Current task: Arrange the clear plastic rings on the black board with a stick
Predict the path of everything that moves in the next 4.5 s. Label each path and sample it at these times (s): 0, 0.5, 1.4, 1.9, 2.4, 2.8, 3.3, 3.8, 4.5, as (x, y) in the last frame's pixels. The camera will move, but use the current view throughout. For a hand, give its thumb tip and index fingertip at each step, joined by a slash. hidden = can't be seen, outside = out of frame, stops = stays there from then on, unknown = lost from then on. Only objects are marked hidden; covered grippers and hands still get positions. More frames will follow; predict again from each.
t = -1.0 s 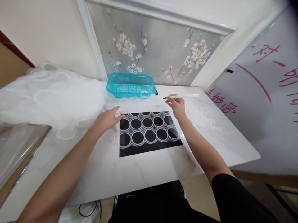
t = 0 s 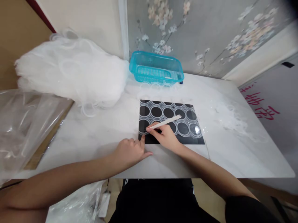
white stick tool: (164, 123) (163, 124) (204, 98) (180, 130) (180, 137) (171, 148) (183, 115) (180, 125) (178, 148)
left hand: (151, 153)/(143, 135) (151, 153)/(142, 135) (153, 154)/(143, 139) (157, 153)/(155, 135) (157, 154)/(155, 136) (158, 154)/(156, 136) (157, 152)/(155, 135) (161, 153)/(157, 136) (160, 153)/(156, 136)
right hand: (148, 129)/(146, 132) (147, 131)/(145, 132) (179, 96)/(175, 96) (163, 134)/(160, 134) (162, 136)/(160, 135) (159, 138)/(157, 137) (167, 120)/(165, 123) (165, 133)/(163, 134) (164, 138)/(160, 137)

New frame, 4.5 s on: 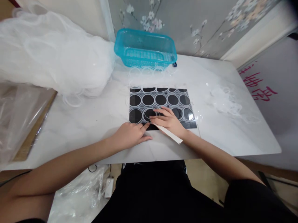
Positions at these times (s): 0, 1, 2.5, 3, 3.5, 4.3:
white stick tool: (168, 133) (171, 106) (171, 100) (178, 113) (174, 117) (165, 121)
left hand: (151, 139)/(148, 123) (154, 135)/(151, 119) (157, 136)/(150, 131) (153, 124)/(148, 124) (153, 117)/(147, 120) (137, 123)/(132, 125)
right hand: (155, 124)/(151, 124) (155, 115)/(153, 115) (155, 109)/(154, 109) (163, 116)/(160, 118) (161, 116)/(157, 119) (159, 118)/(157, 119)

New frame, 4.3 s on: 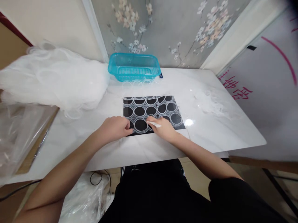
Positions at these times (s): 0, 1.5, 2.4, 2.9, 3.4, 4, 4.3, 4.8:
white stick tool: (155, 125) (150, 113) (162, 102) (164, 102) (162, 105) (179, 95) (168, 103) (166, 99)
loose clear plastic ring: hidden (140, 126) (161, 141) (152, 119) (150, 121) (167, 120) hidden hidden
left hand: (130, 129)/(126, 131) (132, 128)/(129, 131) (158, 139)/(154, 141) (141, 113)/(136, 115) (143, 117)/(138, 120) (139, 116)/(138, 116) (130, 120)/(128, 116) (122, 108)/(122, 101)
right hand: (149, 122)/(148, 123) (144, 117)/(142, 118) (149, 109)/(147, 111) (157, 105)/(153, 107) (156, 107)/(150, 108) (165, 104)/(158, 107) (159, 116)/(155, 119) (155, 107)/(152, 108)

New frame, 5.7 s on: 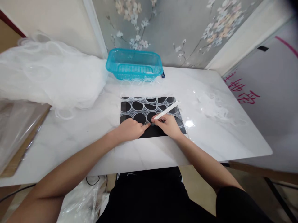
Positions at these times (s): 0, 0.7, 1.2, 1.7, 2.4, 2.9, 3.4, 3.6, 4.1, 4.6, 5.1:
white stick tool: (166, 111) (159, 135) (174, 112) (186, 109) (178, 85) (180, 89) (179, 114) (168, 116) (168, 117) (168, 122) (165, 136)
left hand: (141, 129)/(149, 124) (143, 128)/(148, 126) (141, 129)/(148, 127) (141, 130)/(134, 134) (126, 97)/(125, 97) (124, 85)/(122, 84) (148, 142)/(146, 134) (151, 149)/(146, 137) (153, 150)/(147, 136) (154, 150)/(147, 134) (153, 154)/(147, 135)
right hand: (153, 120)/(153, 120) (154, 125)/(152, 125) (162, 114)/(159, 115) (170, 113)/(168, 114) (171, 96)/(170, 96) (173, 91)/(171, 92) (161, 114)/(159, 112) (153, 122)/(152, 121) (153, 122)/(152, 122) (152, 124)/(152, 124) (154, 127)/(151, 126)

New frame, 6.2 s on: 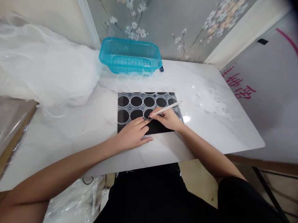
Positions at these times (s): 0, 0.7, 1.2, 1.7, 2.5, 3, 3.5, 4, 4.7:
white stick tool: (166, 108) (166, 109) (167, 110) (180, 113) (177, 116) (173, 136) (173, 120) (190, 108) (198, 114)
left hand: (153, 140)/(146, 131) (154, 140)/(147, 134) (153, 139)/(147, 131) (164, 141)/(157, 131) (163, 140)/(157, 131) (165, 146)/(155, 135) (162, 145)/(150, 136) (161, 141)/(151, 134) (175, 137)/(168, 128)
right hand: (152, 116)/(151, 117) (152, 117)/(152, 119) (154, 116)/(153, 117) (166, 118)/(164, 120) (166, 119)/(164, 120) (164, 126)/(161, 123) (165, 117)/(161, 117) (173, 112)/(170, 113) (181, 117)/(178, 118)

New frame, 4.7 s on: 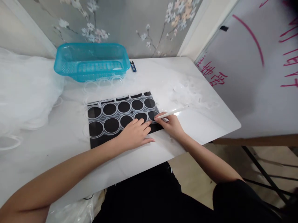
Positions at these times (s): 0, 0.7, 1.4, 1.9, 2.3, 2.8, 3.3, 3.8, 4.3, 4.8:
white stick tool: (172, 113) (165, 131) (177, 115) (179, 116) (180, 122) (176, 102) (160, 99) (107, 110) (108, 112) (107, 122)
sheet of clear plastic rings: (122, 107) (122, 107) (124, 110) (122, 110) (122, 114) (124, 114) (123, 115) (119, 117) stops
left hand: (154, 141)/(147, 131) (156, 148)/(146, 135) (143, 145)/(139, 139) (104, 139)/(101, 133) (103, 154)/(95, 154) (95, 124)/(95, 121) (97, 136)/(99, 131) (99, 146)/(98, 133) stops
right hand: (157, 118)/(155, 120) (158, 120)/(152, 119) (166, 114)/(166, 115) (165, 119)/(164, 118) (163, 124)/(163, 125) (162, 103)/(162, 103) (144, 99)/(144, 100) (92, 125)/(95, 124) (94, 127)/(96, 127) (98, 111)/(95, 111)

